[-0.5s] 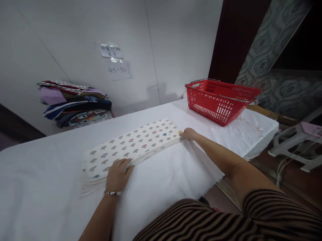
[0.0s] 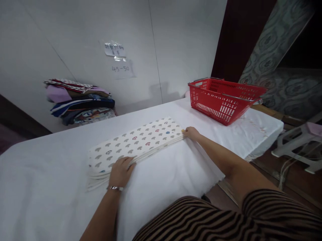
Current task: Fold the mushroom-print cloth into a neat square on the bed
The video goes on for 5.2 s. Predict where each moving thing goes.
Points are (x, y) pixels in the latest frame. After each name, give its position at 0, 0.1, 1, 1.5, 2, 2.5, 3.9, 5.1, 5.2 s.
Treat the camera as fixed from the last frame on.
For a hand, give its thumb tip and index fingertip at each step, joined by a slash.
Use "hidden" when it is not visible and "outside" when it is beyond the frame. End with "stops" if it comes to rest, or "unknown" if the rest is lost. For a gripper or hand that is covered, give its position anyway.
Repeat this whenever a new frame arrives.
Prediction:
left hand: (134, 163)/(133, 158) (134, 163)/(133, 158) (133, 163)/(134, 159) (133, 163)/(135, 161) (139, 161)/(141, 158) (140, 160)/(141, 159) (102, 182)/(106, 181) (90, 181)/(89, 185) (91, 181)/(89, 185)
right hand: (183, 133)/(185, 133) (183, 132)/(185, 132) (183, 136)/(182, 137) (184, 137)/(182, 137) (172, 142)/(167, 141) (165, 146)/(162, 147) (149, 155)/(147, 156) (99, 187)/(95, 188) (101, 186)/(95, 189)

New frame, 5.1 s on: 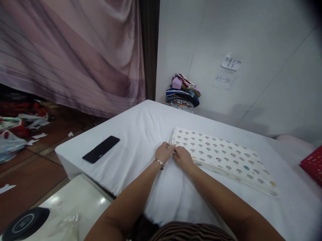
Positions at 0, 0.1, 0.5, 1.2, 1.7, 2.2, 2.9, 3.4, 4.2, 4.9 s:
white mushroom-print cloth: (216, 154) (216, 154) (221, 151) (217, 151) (216, 150) (211, 149) (206, 149) (202, 150) (207, 149) (214, 152)
right hand: (175, 154)/(172, 152) (176, 154)/(172, 153) (181, 133)/(177, 130) (177, 129)/(175, 126) (177, 132)/(175, 127) (191, 139)/(191, 135) (254, 154)/(255, 159) (254, 152)/(254, 154) (219, 143)/(219, 138) (206, 152)/(204, 145)

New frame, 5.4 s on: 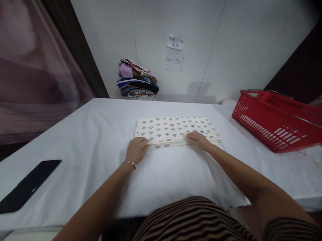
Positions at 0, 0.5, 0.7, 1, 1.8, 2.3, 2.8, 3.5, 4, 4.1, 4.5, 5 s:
left hand: (148, 144)/(148, 141) (153, 143)/(153, 144) (155, 144)/(156, 143) (154, 144)/(155, 144) (159, 145)/(162, 143) stops
right hand: (188, 139)/(185, 139) (186, 141)/(184, 141) (186, 141)/(183, 141) (186, 140)/(184, 141) (199, 140)/(193, 140) (218, 139)/(214, 139) (220, 140)/(215, 139) (220, 139)/(216, 139) (220, 142)/(215, 139) (220, 141)/(215, 139) (221, 141)/(216, 140) (222, 140)/(217, 140)

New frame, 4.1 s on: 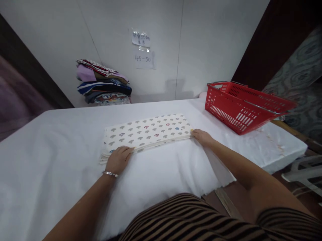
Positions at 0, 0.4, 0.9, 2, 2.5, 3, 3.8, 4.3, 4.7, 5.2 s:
left hand: (131, 153)/(134, 149) (131, 152)/(134, 148) (131, 152)/(134, 149) (128, 155)/(130, 153) (110, 158)/(112, 160) (104, 152)/(99, 153) (123, 133)/(119, 128) unknown
right hand: (194, 136)/(190, 134) (195, 135)/(191, 135) (195, 134)/(192, 135) (190, 133)/(195, 134) (192, 133)/(196, 135) (178, 131)/(177, 126) (159, 141)/(158, 135) (148, 132)/(149, 125) (135, 129)/(137, 123) (135, 129)/(137, 123)

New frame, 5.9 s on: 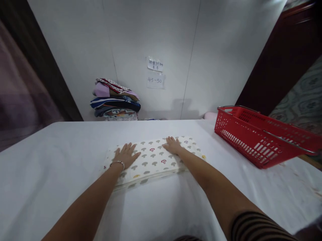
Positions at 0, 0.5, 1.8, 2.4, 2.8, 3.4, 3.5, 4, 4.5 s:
white mushroom-print cloth: (157, 157) (157, 157) (157, 157) (158, 160) (160, 163) (158, 166) (157, 169) (157, 176) (154, 176)
right hand: (164, 144)/(167, 138) (174, 143)/(177, 137) (184, 150)/(185, 143) unknown

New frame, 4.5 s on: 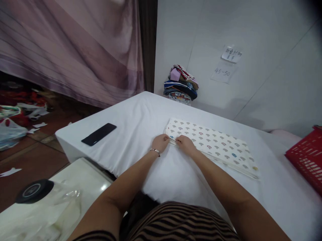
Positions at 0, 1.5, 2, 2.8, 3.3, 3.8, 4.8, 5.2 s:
left hand: (168, 140)/(169, 139) (167, 140)/(169, 136) (167, 141)/(170, 140) (172, 142)/(173, 142) (174, 142)/(175, 142) (181, 143)/(183, 144) (187, 145)/(188, 145) (184, 144)/(187, 145)
right hand: (177, 141)/(175, 142) (174, 142)/(173, 142) (176, 145)/(173, 142) (185, 149)/(181, 144) (207, 154)/(201, 150) unknown

